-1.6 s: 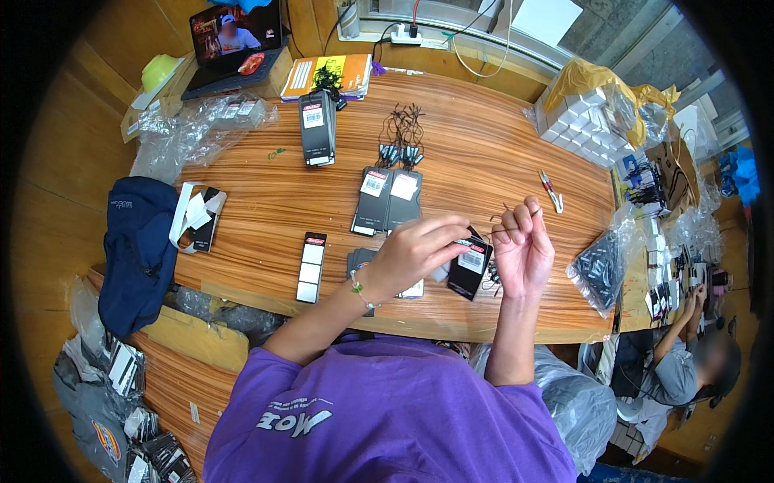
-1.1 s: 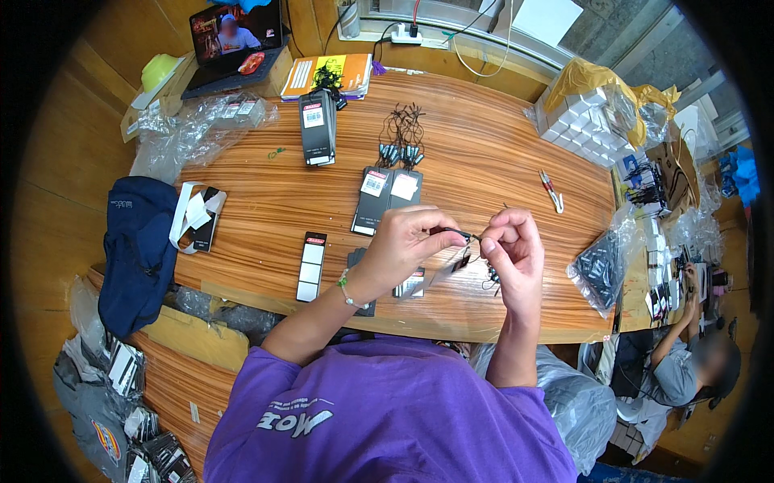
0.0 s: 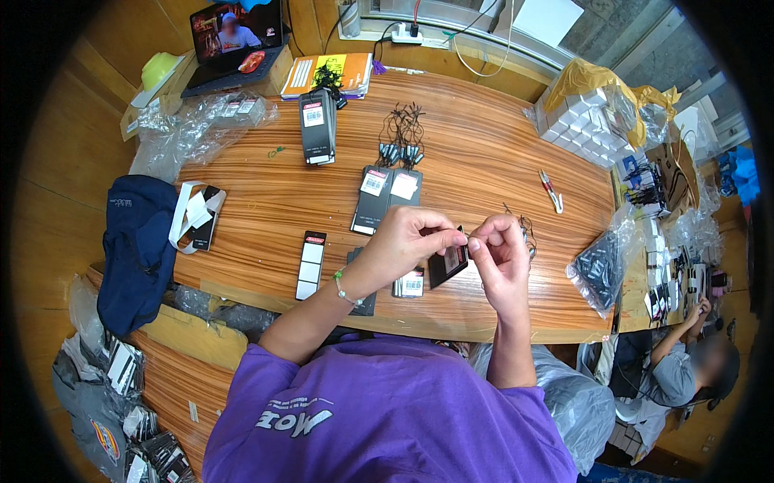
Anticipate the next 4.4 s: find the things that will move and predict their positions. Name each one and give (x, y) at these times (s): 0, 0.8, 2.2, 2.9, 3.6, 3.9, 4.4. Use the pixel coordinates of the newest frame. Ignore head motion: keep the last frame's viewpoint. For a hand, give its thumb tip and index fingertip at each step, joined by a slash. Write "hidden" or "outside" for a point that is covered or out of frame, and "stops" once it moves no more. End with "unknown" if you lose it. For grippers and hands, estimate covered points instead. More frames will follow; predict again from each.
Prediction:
dark gray hang tag: (447, 264) (443, 239) (443, 242) (388, 233) (370, 202) stops
black string with plastic seal: (466, 239) (478, 216) (492, 201) (434, 178) (393, 142) hidden hidden
left hand: (459, 238)/(458, 243) (466, 260)/(452, 226) (461, 261)/(446, 243) (398, 210)/(401, 193) (373, 178)/(367, 161) (361, 229)/(355, 206) (364, 282)/(367, 247)
right hand: (470, 242)/(480, 231) (472, 225)/(469, 223) (488, 207)/(485, 199) (491, 125)/(483, 122) (405, 76)/(401, 79) (403, 96)/(402, 100) (419, 276)/(418, 258)

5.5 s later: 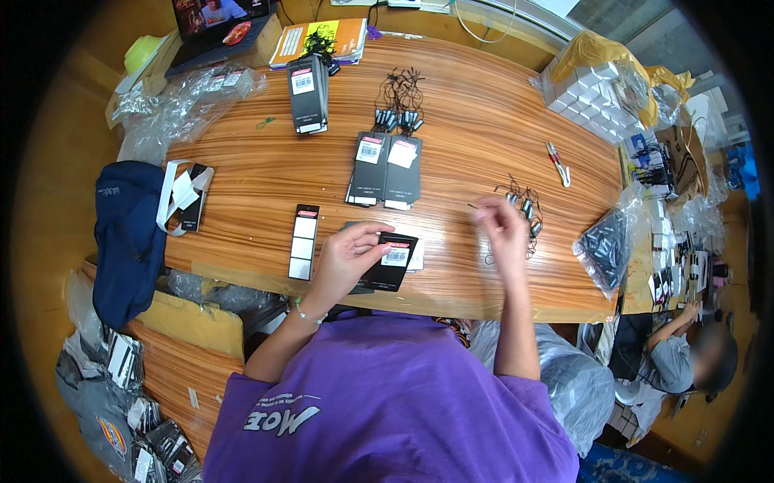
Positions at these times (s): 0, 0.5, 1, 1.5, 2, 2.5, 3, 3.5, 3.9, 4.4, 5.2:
dark gray hang tag: (388, 262) (396, 262) (397, 263) (396, 264) (423, 255) (479, 258) (443, 260) (426, 220) (440, 194) (445, 193) (447, 197)
black string with plastic seal: hidden hidden (503, 204) (526, 197) (542, 206) (495, 220) (499, 215) (502, 200) (456, 203) (450, 201) hidden
small barcode label: (395, 254) (402, 253) (403, 255) (402, 256) (431, 248) (488, 256) (453, 259) (438, 209) hidden hidden hidden
left hand: (390, 247)/(393, 229) (395, 247)/(399, 228) (396, 249)/(400, 231) (395, 249)/(400, 232) (424, 242)/(428, 227) (483, 249)/(492, 241) (451, 249)/(460, 242) (431, 206)/(436, 193) (431, 195)/(435, 180) (437, 201)/(443, 186) (436, 211)/(438, 200)
right hand: (476, 216)/(478, 205) (516, 199)/(521, 201) (513, 201)/(518, 199) (522, 197)/(526, 186) (544, 198)/(542, 195) (503, 213)/(500, 209) (534, 198)/(523, 201) (560, 184)/(553, 183) (457, 208)/(458, 207) stops

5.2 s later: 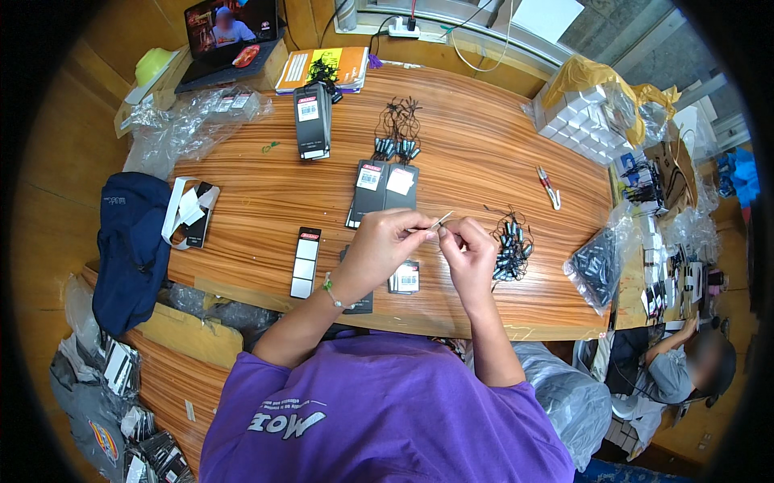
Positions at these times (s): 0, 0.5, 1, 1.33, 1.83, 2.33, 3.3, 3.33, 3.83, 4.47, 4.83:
dark gray hang tag: (440, 222) (440, 225) (436, 234) (414, 213) (437, 229) (459, 244) (453, 259) (450, 258) (442, 256) stops
narrow black tag with white squares: (305, 262) (305, 262) (305, 262) (305, 262) (305, 262) (306, 263) (443, 226) (443, 226) (454, 221) (459, 226) (456, 230)
black string with plastic seal: hidden hidden hidden hidden (437, 244) (494, 231) hidden hidden hidden hidden hidden
left hand: (430, 235)/(432, 225) (426, 235)/(429, 226) (427, 240)/(431, 231) (427, 244)/(434, 235) (399, 245)/(404, 225) (308, 255)/(307, 225) (441, 232)/(440, 224) (441, 234)/(440, 224) (444, 243)/(441, 232) (451, 237)/(450, 227) (450, 237)/(450, 227)
right hand: (446, 229)/(445, 233) (444, 229)/(439, 233) (445, 232)/(447, 220) (448, 229)/(445, 229) (516, 199)/(511, 197) (529, 216)/(534, 201) (459, 230)/(464, 232) (459, 230)/(464, 232) (458, 230)/(460, 229) (460, 229)/(462, 220) (463, 225)/(459, 223)

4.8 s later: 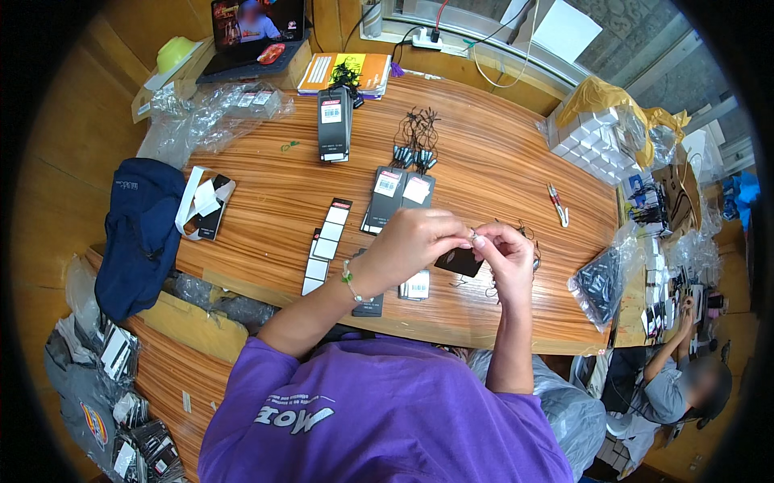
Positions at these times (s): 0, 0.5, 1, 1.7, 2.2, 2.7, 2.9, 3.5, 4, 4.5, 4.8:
dark gray hang tag: (458, 261) (466, 246) (478, 262) (457, 254) (450, 256) (442, 265) (436, 265) (459, 248) (449, 246) (413, 209) (416, 205)
black string with plastic seal: hidden (478, 254) (489, 245) (470, 236) (470, 239) (460, 244) (462, 252) (495, 206) (502, 205) (452, 154) (441, 147)
left hand: (464, 246)/(464, 236) (451, 247)/(460, 242) (468, 259)/(466, 246) (459, 231)/(462, 224) (459, 229)/(462, 224) (457, 234)/(460, 230) (458, 243)/(463, 241) (474, 274)/(457, 232) (462, 260)/(452, 248) (415, 192)/(419, 173) (420, 189)/(420, 171)
right hand: (476, 236)/(473, 234) (556, 219)/(549, 218) (555, 213)/(547, 211) (479, 239)/(487, 230) (475, 241)/(484, 235) (466, 245)/(476, 237) (467, 252)/(478, 243) (497, 218)/(483, 231) (507, 206)/(492, 205) (504, 99)/(494, 101) (474, 78)/(464, 81)

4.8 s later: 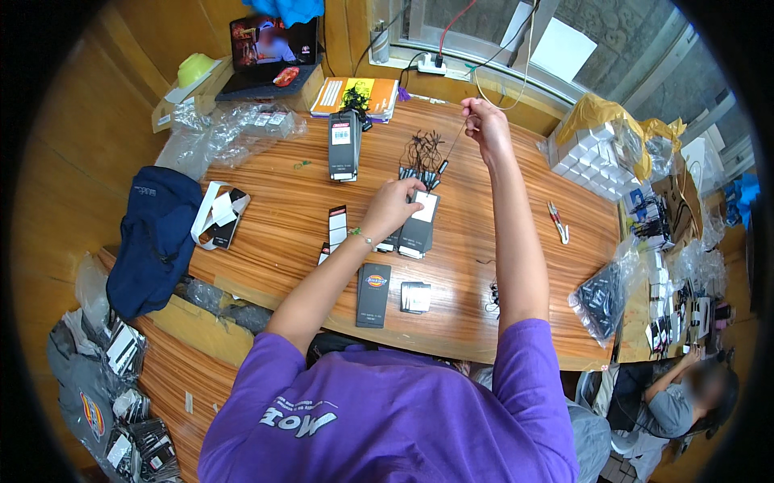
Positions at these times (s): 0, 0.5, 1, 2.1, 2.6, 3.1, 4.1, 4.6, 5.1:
dark gray hang tag: (373, 296) (373, 296) (373, 296) (373, 296) (370, 292) (373, 299) (390, 289) (452, 295) (426, 307)
narrow black tag with white squares: (337, 227) (290, 194) (294, 212) (321, 272) stops
black string with plastic seal: hidden hidden hidden hidden hidden hidden (535, 259) (489, 271) (446, 283)
small barcode label: (416, 297) (416, 297) (416, 297) (416, 297) (421, 294) (416, 295) (440, 295) (454, 295) (433, 305)
left hand: (423, 208)/(423, 191) (335, 188)/(326, 178) (308, 195)/(294, 182) (330, 255)/(326, 234) (373, 301)/(368, 264) (374, 293)/(379, 277) (389, 297)/(394, 288) (452, 291)/(460, 287) (434, 302)/(440, 298)
right hand: (472, 101)/(463, 104) (437, 121)/(433, 123) (455, 205)/(448, 198) (438, 280)/(435, 270) (423, 302)/(429, 281) (421, 294)/(422, 281) (545, 248)/(539, 252) (489, 278)/(491, 268) (503, 275)/(496, 270)

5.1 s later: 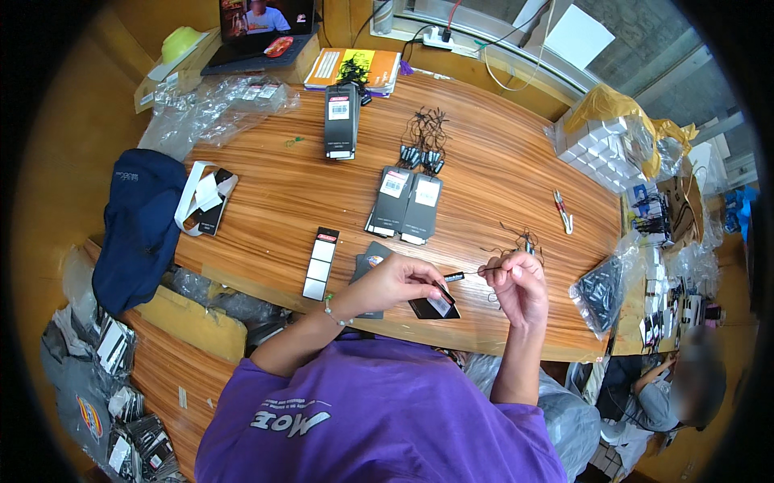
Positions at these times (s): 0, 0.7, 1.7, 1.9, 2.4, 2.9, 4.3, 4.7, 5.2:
dark gray hang tag: (434, 304) (425, 318) (416, 245) (421, 243) (433, 247) (437, 250) (438, 241) (464, 261) (454, 259)
black string with plastic seal: (455, 277) (446, 286) (428, 253) (428, 250) hidden hidden hidden hidden (486, 263)
small barcode label: (440, 301) (433, 315) (422, 244) (426, 241) (437, 244) (441, 247) hidden hidden hidden
left hand: (439, 294)/(446, 290) (428, 307)/(436, 301) (415, 248)/(411, 238) (418, 249)/(416, 238) (426, 261)/(426, 254) (428, 267)/(424, 257) (444, 275)/(455, 267) (447, 269)/(456, 262) (418, 274)/(425, 236)
right hand: (514, 271)/(508, 265) (530, 253)/(519, 254) (432, 259)/(435, 260) (433, 258)/(437, 258) (437, 253)/(430, 262) (442, 255)/(435, 265) (469, 263)/(469, 259) (480, 246)/(480, 246) (556, 241)/(551, 234)

